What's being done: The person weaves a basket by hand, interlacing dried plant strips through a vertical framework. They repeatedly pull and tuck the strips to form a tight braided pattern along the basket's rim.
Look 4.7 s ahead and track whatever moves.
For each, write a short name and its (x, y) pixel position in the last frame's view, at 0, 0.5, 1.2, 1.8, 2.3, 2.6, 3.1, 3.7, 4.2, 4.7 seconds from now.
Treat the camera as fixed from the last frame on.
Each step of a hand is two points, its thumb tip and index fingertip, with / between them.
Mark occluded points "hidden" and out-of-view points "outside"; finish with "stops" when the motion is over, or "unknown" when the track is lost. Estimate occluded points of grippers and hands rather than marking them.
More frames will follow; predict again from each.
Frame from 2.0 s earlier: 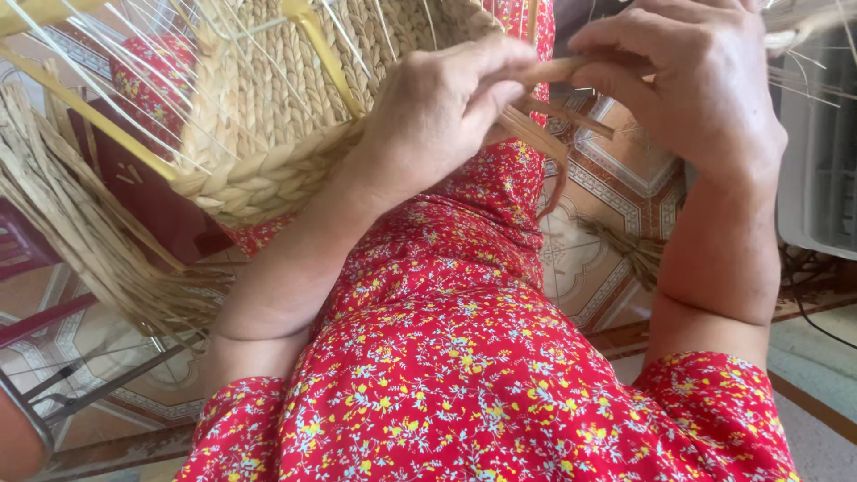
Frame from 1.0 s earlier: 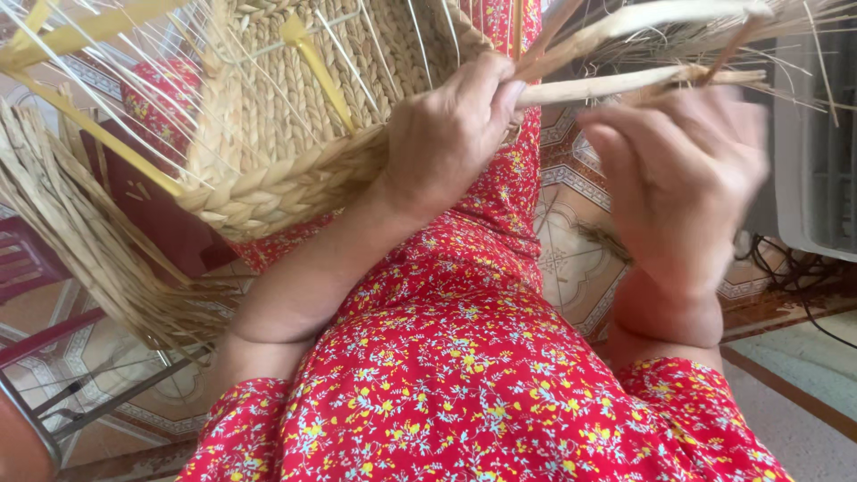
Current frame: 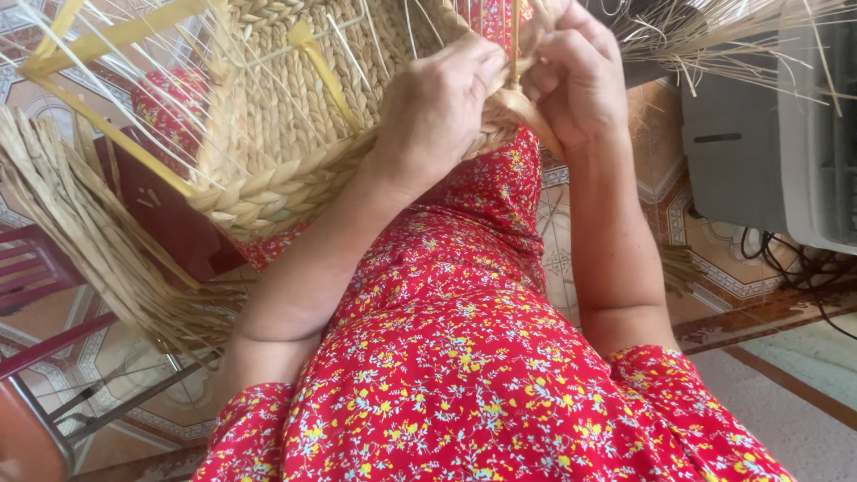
long dried weaving strip: (536, 33) (543, 49) (598, 37) (604, 22) (707, 75) (565, 293) (452, 296) (417, 301) stops
shorter dried weaving strip: (533, 120) (533, 120) (533, 120) (533, 120) (533, 120) (533, 120) (744, 52) (503, 28) (449, 30) (325, 204)
left hand: (503, 57)/(499, 63) (475, 45)/(482, 28) (526, 64)/(530, 10) (540, 54)/(541, 39) (545, 48)/(541, 49) (533, 104)/(535, 84) (505, 92)/(515, 74) (478, 30)/outside (472, 54)/(448, 17) (356, 197)/(366, 213)
right hand: (539, 35)/(534, 24) outside/(572, 2) outside outside outside (578, 118)/(579, 95) (528, 52)/(531, 56) (521, 50)/(520, 24) (500, 79)/(512, 31) (509, 90)/(498, 59)

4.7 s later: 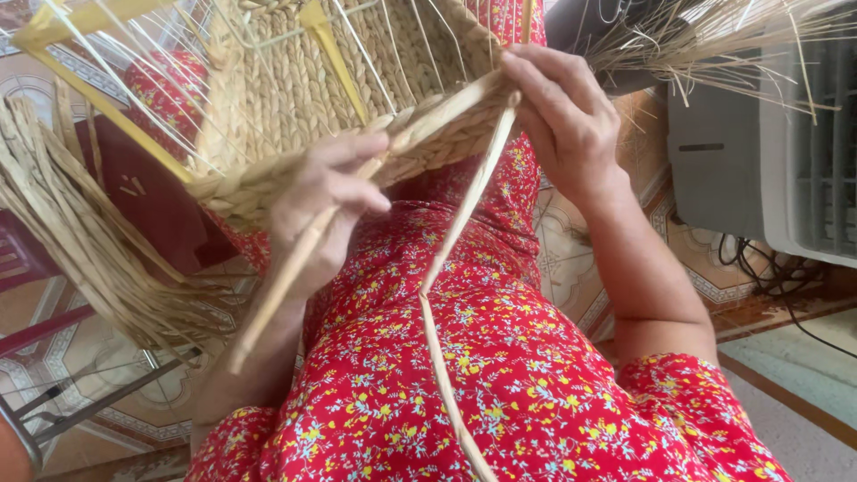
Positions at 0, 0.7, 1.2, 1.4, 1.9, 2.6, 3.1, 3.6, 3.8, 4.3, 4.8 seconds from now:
woven basket with wire frame: (321, 100) (317, 107) (313, 102) (319, 101) (323, 102) (323, 105) (332, 97) (314, 72) (319, 86) (318, 80) (325, 102)
long dried weaving strip: (424, 295) (405, 216) (275, 114) (190, 188) (199, 209) (233, 198) (161, 215) (171, 216) (190, 240) (428, 148) (441, 138)
shorter dried weaving strip: (341, 194) (448, 259) (448, 259) (448, 259) (448, 259) (452, 96) (363, 132) outside (359, 53) (255, 136) (269, 196)
left hand: (371, 189)/(379, 206) (479, 67)/(493, 36) (450, 121)/(442, 72) (425, 116)/(411, 94) (406, 141)/(396, 134) (442, 103)/(434, 104) (381, 45)/(439, 51) (473, 27)/(470, 40) (476, 94)/(479, 93) (408, 106)/(399, 79) (441, 174)/(423, 111)
right hand: (522, 92)/(515, 60) (516, 56)/(514, 34) (491, 81)/(485, 70) (501, 86)/(493, 75) (506, 57)/(517, 65) (482, 94)/(478, 79) (490, 92)/(489, 64) (494, 63)/(484, 40) (482, 64)/(475, 51) (475, 81)/(479, 70) (472, 65)/(485, 63)

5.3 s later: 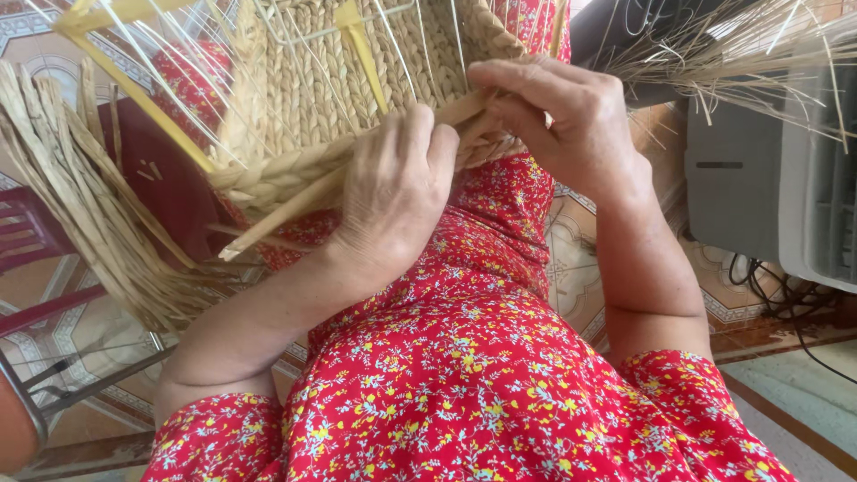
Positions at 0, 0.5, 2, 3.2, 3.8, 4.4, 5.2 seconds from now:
long dried weaving strip: (469, 134) (392, 77) (216, 219) (239, 277) (237, 273) (446, 48) (197, 230)
shorter dried weaving strip: (301, 204) (238, 183) hidden (239, 160) (267, 230) hidden hidden
left hand: (431, 140)/(432, 134) (476, 136)/(445, 121) (410, 144)/(406, 119) (397, 136)/(377, 92) (390, 157)/(403, 111) (428, 94)/(422, 79) (363, 169)/(356, 141)
right hand: (492, 100)/(485, 69) (482, 91)/(490, 78) (454, 127)/(449, 90) (457, 107)/(456, 94) (483, 80)/(481, 82) (452, 83)/(461, 80) (426, 93)/(431, 75)

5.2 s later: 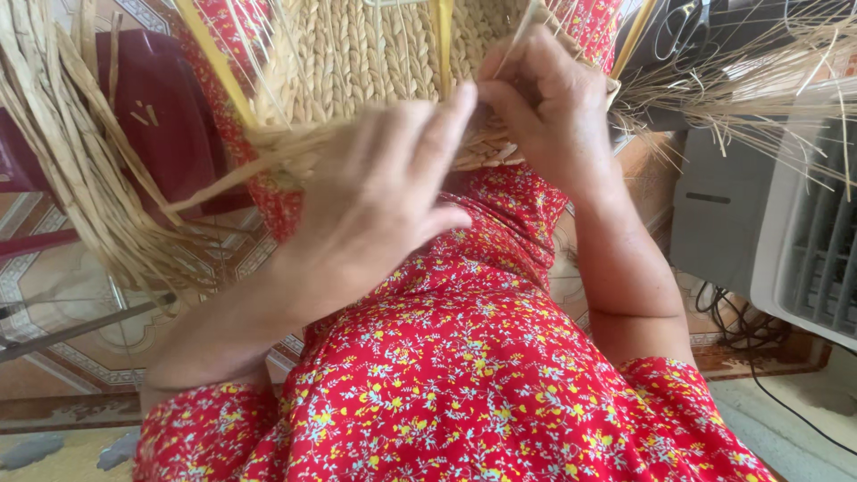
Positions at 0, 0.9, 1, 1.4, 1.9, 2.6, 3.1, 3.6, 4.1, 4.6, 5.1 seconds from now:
long dried weaving strip: (234, 181) (328, 221) (337, 225) (370, 239) (375, 232) (416, 131) (476, 40) (397, 155) (392, 132) (207, 182) (357, 187)
shorter dried weaving strip: hidden (459, 29) (464, 23) (488, 21) (422, 106) hidden hidden (208, 176) (325, 118) (451, 56) (366, 128)
left hand: (417, 145)/(420, 113) (439, 141)/(436, 137) (436, 124)/(434, 111) (417, 83)/(414, 77) (376, 133)/(377, 122) (383, 142)/(384, 125) (440, 94)/(438, 95) (362, 118)/(342, 110) (358, 139)/(349, 129) (417, 93)/(413, 95) (343, 126)/(319, 124)
right hand: (489, 78)/(501, 59) (474, 74)/(491, 61) (473, 75)/(481, 72) (456, 93)/(461, 88) (475, 90)/(475, 73) (458, 134)/(454, 96) (468, 96)/(474, 83) (439, 98)/(448, 97) (418, 130)/(415, 101) (449, 90)/(454, 79) (414, 102)/(413, 91)

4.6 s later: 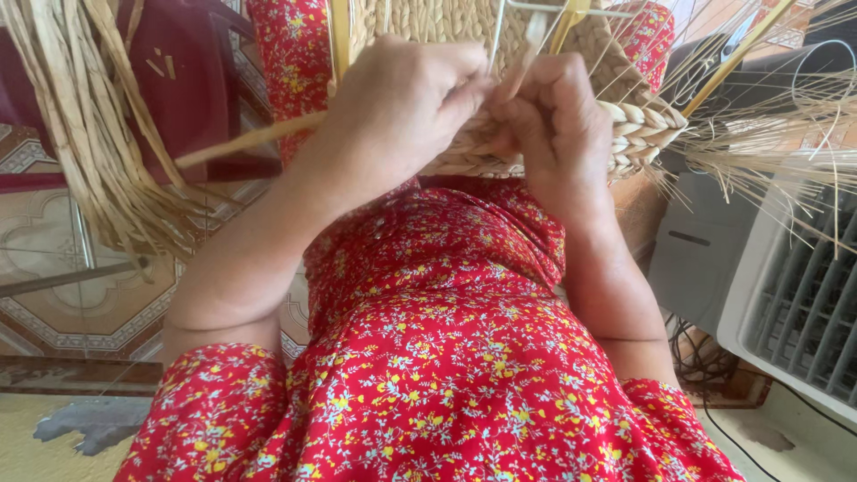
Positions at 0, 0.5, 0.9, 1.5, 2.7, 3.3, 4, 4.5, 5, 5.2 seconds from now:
woven basket with wire frame: (495, 67) (500, 69) (494, 70) (490, 68) (483, 72) (487, 74) (465, 70) (486, 58) (472, 47) (492, 63)
long dried weaving strip: (248, 139) (402, 170) (454, 122) (404, 22) hidden (309, 271) (289, 231) stops
shorter dried weaving strip: (522, 60) (428, 114) hidden hidden (395, 109) (410, 150) hidden hidden hidden hidden
wide flat dried strip: hidden hidden hidden hidden hidden hidden hidden hidden (170, 70) (362, 191)
left hand: (482, 90)/(477, 91) (404, 108)/(383, 101) (431, 144)/(446, 94) (436, 80)/(439, 56) (387, 117)/(383, 104) (411, 125)/(404, 111) (225, 59)/(226, 46) (136, 100)/(138, 103) (139, 139)/(192, 151) (277, 256)/(306, 262)
right hand: (509, 93)/(518, 84) (479, 98)/(484, 87) (511, 90)/(509, 81) (472, 90)/(477, 82) (425, 120)/(424, 90) (427, 84)/(427, 82) (484, 107)/(483, 75) (573, 131)/(570, 137) (512, 138)/(507, 133) (475, 161)/(480, 142)

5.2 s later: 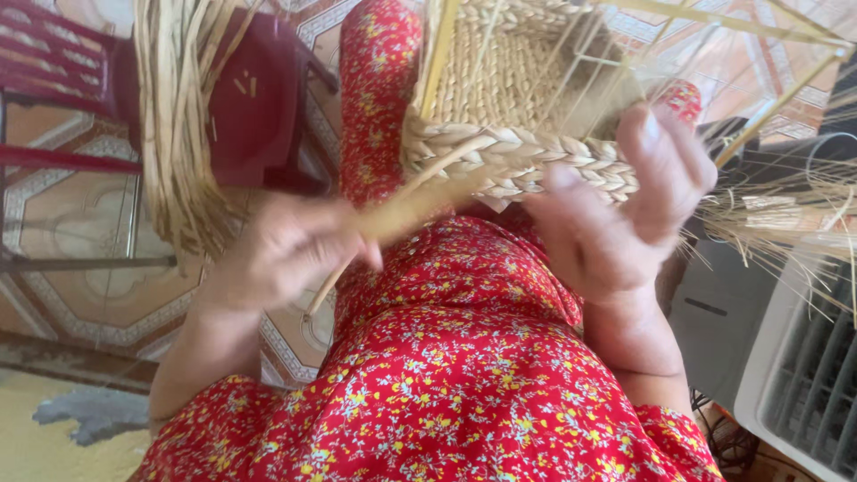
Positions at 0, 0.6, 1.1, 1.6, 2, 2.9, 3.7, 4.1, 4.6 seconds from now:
woven basket with wire frame: (549, 94) (549, 94) (549, 94) (549, 94) (569, 120) (564, 116) (561, 121) stops
long dried weaving strip: (402, 190) (402, 190) (402, 190) (402, 190) (402, 190) (402, 190) (402, 190) (444, 137) (507, 78)
wide flat dried strip: (428, 201) (488, 243) (480, 183) (433, 165) (405, 127) (478, 132) (327, 170) (298, 229) (449, 153)
left hand: (349, 246)/(368, 258) (492, 271)/(463, 227) (452, 202)/(454, 193) (314, 165)/(319, 159) (376, 134)/(373, 90) (473, 137)/(467, 125) (462, 143)/(468, 122) (431, 139)/(447, 126) (468, 116)/(468, 112)
right hand: (540, 183)/(552, 165) (502, 266)/(539, 270) (537, 208)/(528, 198) (571, 185)/(573, 159) (533, 165)/(533, 155) (505, 148)/(521, 146) (496, 108)/(506, 106) (504, 119)/(507, 110) (488, 115)/(496, 108)

